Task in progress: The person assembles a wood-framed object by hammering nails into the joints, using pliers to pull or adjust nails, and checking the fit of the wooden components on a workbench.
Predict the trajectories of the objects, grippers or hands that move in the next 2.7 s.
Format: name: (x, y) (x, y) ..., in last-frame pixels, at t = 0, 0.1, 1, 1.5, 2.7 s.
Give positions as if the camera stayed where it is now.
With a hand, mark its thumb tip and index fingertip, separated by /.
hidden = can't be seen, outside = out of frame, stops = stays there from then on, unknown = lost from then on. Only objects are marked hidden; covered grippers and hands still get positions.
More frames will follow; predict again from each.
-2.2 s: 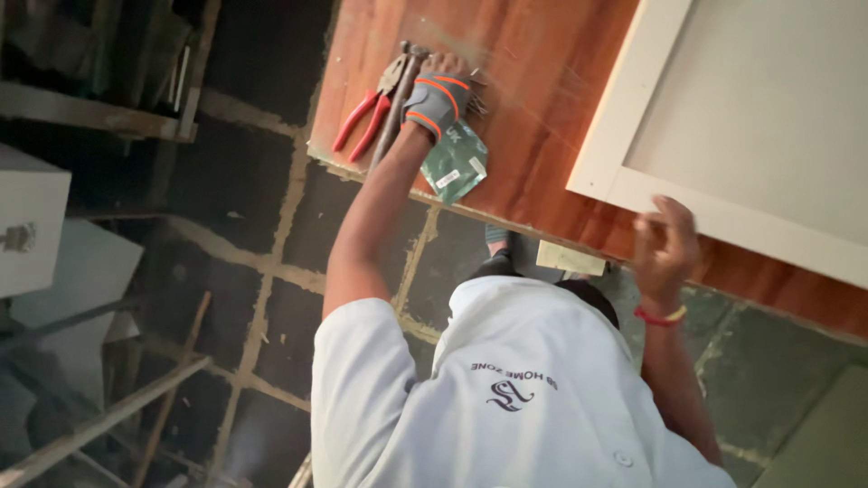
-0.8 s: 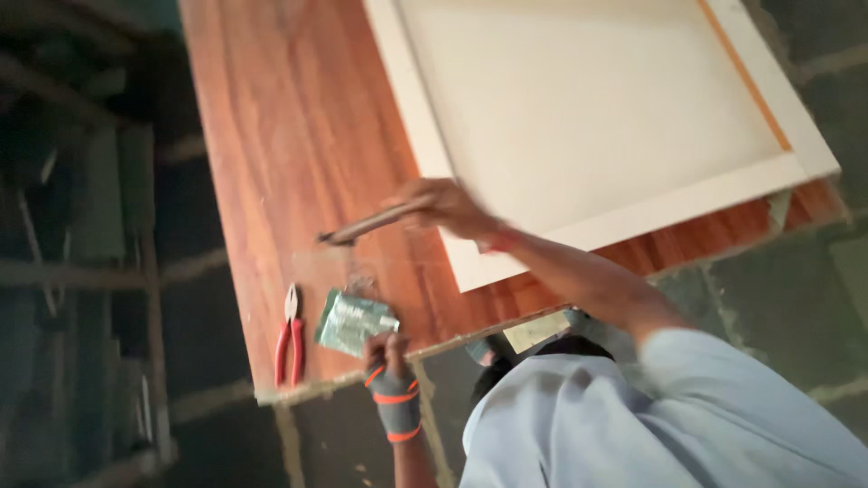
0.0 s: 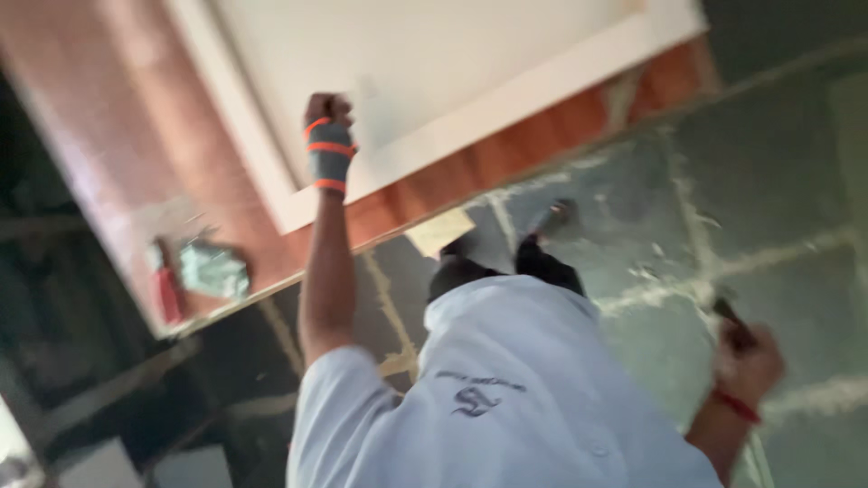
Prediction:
wooden-handled hammer: (734, 323) (681, 271) (598, 151) (570, 109) (661, 162)
small steel nail: hidden hidden (513, 99) (527, 93) (552, 92)
left hand: (335, 103)/(341, 106) (342, 125)/(345, 127) (539, 68)/(539, 65) (537, 68)/(541, 62) (537, 118)/(536, 80)
right hand: (728, 321)/(735, 336) (682, 277)/(683, 293) (589, 202)/(603, 197) (574, 164)/(595, 119) (640, 207)/(675, 178)

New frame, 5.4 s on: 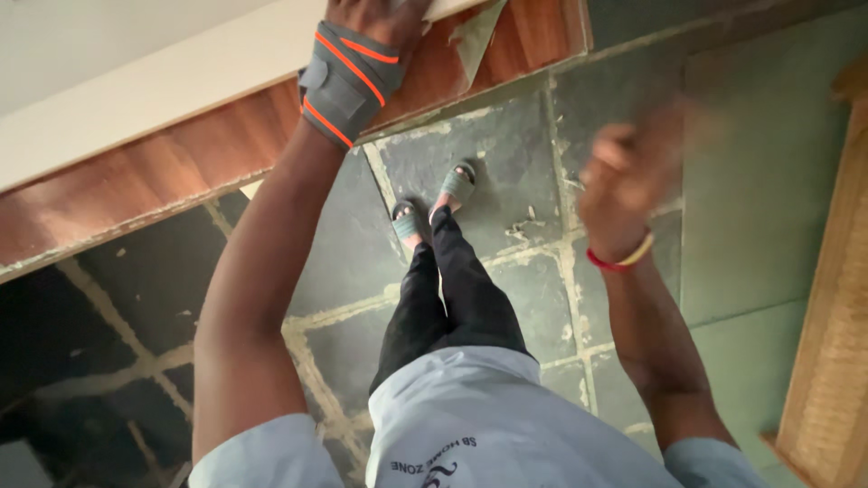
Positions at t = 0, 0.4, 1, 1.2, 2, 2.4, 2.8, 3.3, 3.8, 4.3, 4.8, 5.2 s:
wooden-handled hammer: (660, 136) (534, 44) (609, 25) (621, 68) (730, 87) (570, 70) (561, 149) (546, 179) (538, 148) (512, 70) (490, 69) (502, 84)
left hand: (412, 30)/outside (405, 27)/outside (400, 21)/outside (412, 25)/outside (419, 19)/outside outside outside outside outside outside outside outside
right hand: (573, 138)/(604, 79) (554, 144)/(589, 98) (582, 131)/(628, 85) (594, 172)/(640, 124) (619, 180)/(695, 155) (554, 165)/(586, 117) (534, 218)/(567, 183) (496, 234)/(537, 210) (494, 208)/(532, 185) (472, 162)/(515, 131) (463, 164)/(500, 129) (471, 164)/(507, 133)

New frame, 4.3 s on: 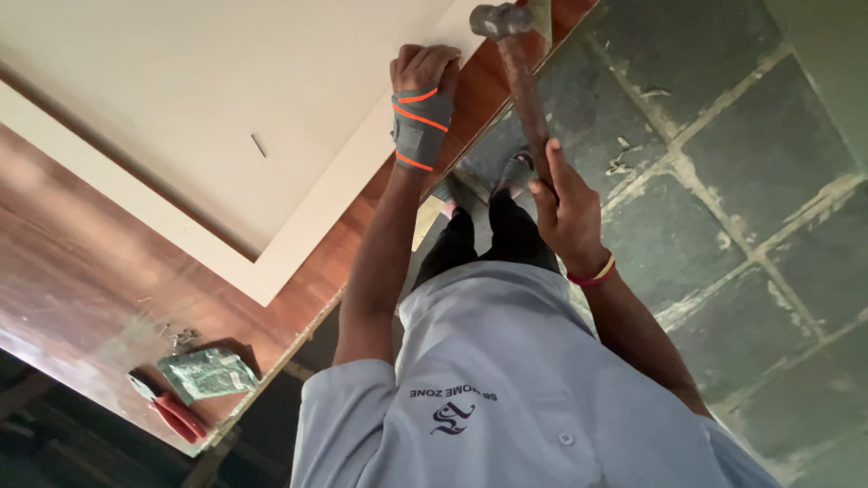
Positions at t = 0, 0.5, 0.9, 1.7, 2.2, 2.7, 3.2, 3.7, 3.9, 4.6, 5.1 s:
wooden-handled hammer: (525, 98) (508, 107) (524, 108) (582, 106) (683, 77) (530, 105) (523, 82) (565, 83) (668, 128) (602, 244) (580, 237)
small steel nail: (457, 57) (456, 58) (457, 64) hidden hidden hidden hidden (557, 87) stops
small steel nail: (258, 145) (258, 145) (258, 145) (258, 145) (258, 145) (258, 145) (258, 145) (258, 145) (258, 145) (356, 154) (442, 162)
left hand: (456, 60)/(456, 55) (456, 61)/(457, 56) (461, 65)/(462, 58) (413, 142)/(405, 116) (420, 142)/(409, 114) (412, 139)/(404, 108) (410, 136)/(400, 109) (402, 132)/(393, 102) (408, 140)/(386, 117) (331, 154)/(332, 160) (441, 145)/(434, 134)
right hand: (533, 181)/(554, 140) (527, 185)/(541, 146) (535, 179)/(549, 141) (605, 182)/(619, 137) (654, 168)/(711, 107) (591, 156)/(581, 155) (561, 154)/(563, 104) (575, 173)/(595, 123) (652, 214)/(690, 172) (587, 306)/(607, 265) (572, 303)/(590, 263)

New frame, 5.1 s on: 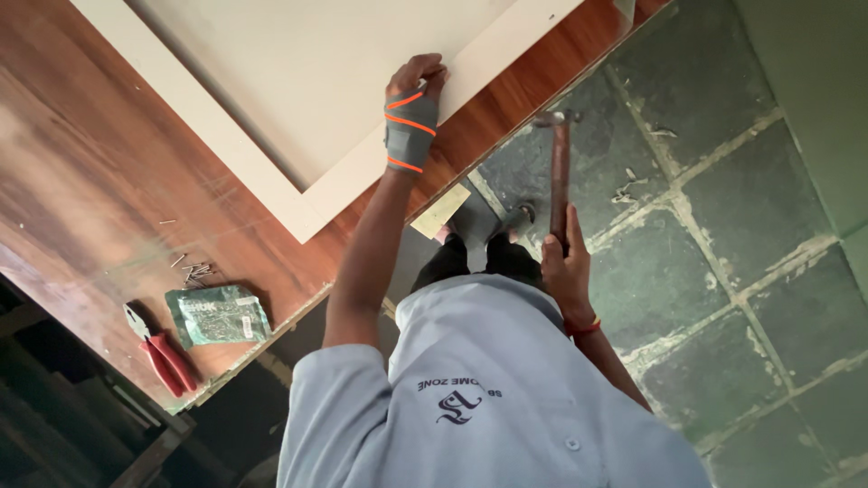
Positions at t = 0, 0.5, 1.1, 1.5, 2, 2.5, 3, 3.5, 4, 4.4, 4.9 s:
wooden-handled hammer: (560, 176) (509, 118) (480, 114) (483, 112) (564, 149) (571, 138) (619, 50) (605, 105) (510, 88) (490, 86) (573, 117)
left hand: (444, 70)/(439, 58) (443, 70)/(433, 45) (443, 79)/(417, 30) (446, 76)/(418, 30) (404, 157)/(390, 130) (390, 163)/(377, 133) (399, 166)/(389, 136) (398, 163)/(388, 134) (398, 164)/(388, 135) (387, 167)/(374, 138) (379, 200)/(363, 188)
right hand: (550, 238)/(569, 205) (515, 192)/(533, 149) (498, 186)/(506, 146) (495, 191)/(505, 153) (558, 216)/(579, 180) (582, 201)/(590, 163) (584, 133)/(616, 87) (575, 126)/(565, 135) (545, 140)/(547, 106) (530, 141)/(543, 97) (583, 188)/(594, 146)

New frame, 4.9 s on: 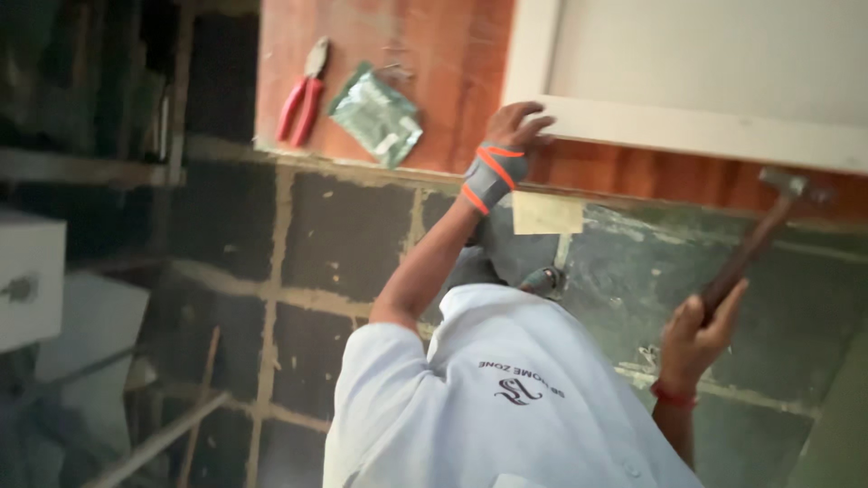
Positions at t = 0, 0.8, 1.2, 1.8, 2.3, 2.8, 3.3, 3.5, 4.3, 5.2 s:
wooden-handled hammer: (753, 244) (638, 310) (640, 311) (646, 288) (649, 233) (658, 248) (645, 277) (648, 240) (731, 289) (694, 245)
small steel nail: hidden hidden hidden (766, 200) (730, 192) (723, 198) (713, 170) stops
left hand: (541, 142)/(544, 120) (443, 112)/(452, 96) (634, 160)/(641, 151) (655, 186)/(671, 184) (635, 181)/(679, 143) (641, 187)/(677, 133) (569, 174)/(590, 146) (567, 173)/(587, 147) (568, 174)/(591, 148) (553, 168)/(574, 144)
right hand: (694, 298)/(737, 280) (591, 339)/(622, 329) (595, 337)/(623, 329) (600, 324)/(636, 319) (608, 287)/(649, 272) (611, 293)/(649, 280) (602, 315)/(638, 306) (605, 291)/(645, 277) (640, 312)/(652, 305) (622, 286)/(667, 285)

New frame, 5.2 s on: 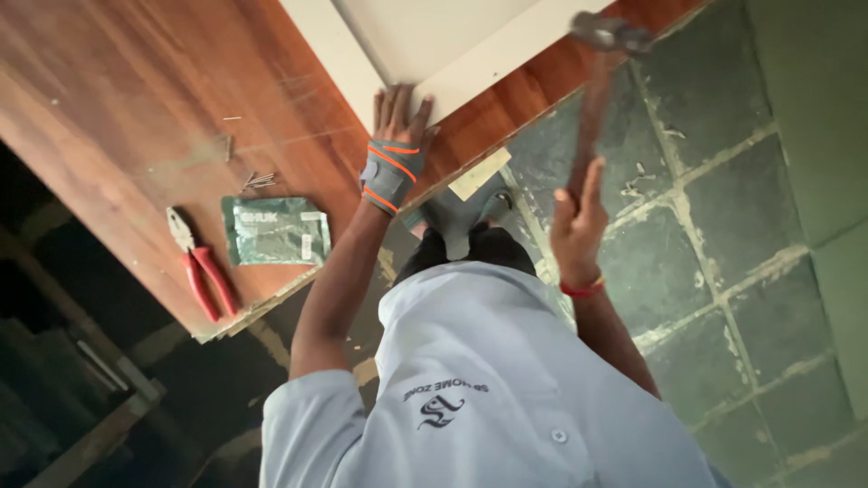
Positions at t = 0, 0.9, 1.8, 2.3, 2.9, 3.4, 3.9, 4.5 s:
wooden-handled hammer: (593, 111) (569, 172) (530, 158) (498, 136) (531, 142) (547, 163) (516, 145) (509, 138)
small steel nail: (228, 148) hidden (442, 104) (444, 102) (452, 94) (452, 94) (452, 94) hidden
left hand: (436, 133)/(433, 101) (261, 129)/(262, 130) (439, 109)/(441, 104) (440, 109)/(444, 102) (450, 135)/(422, 93) (451, 124)/(431, 83) (455, 128)/(435, 85) (464, 123)/(403, 90)
right hand: (561, 192)/(598, 160) (557, 236)/(580, 202) (536, 230)/(555, 190) (518, 214)/(530, 178) (537, 215)/(555, 175) (547, 228)/(566, 192) (534, 212)/(544, 172) (534, 204)/(542, 164)

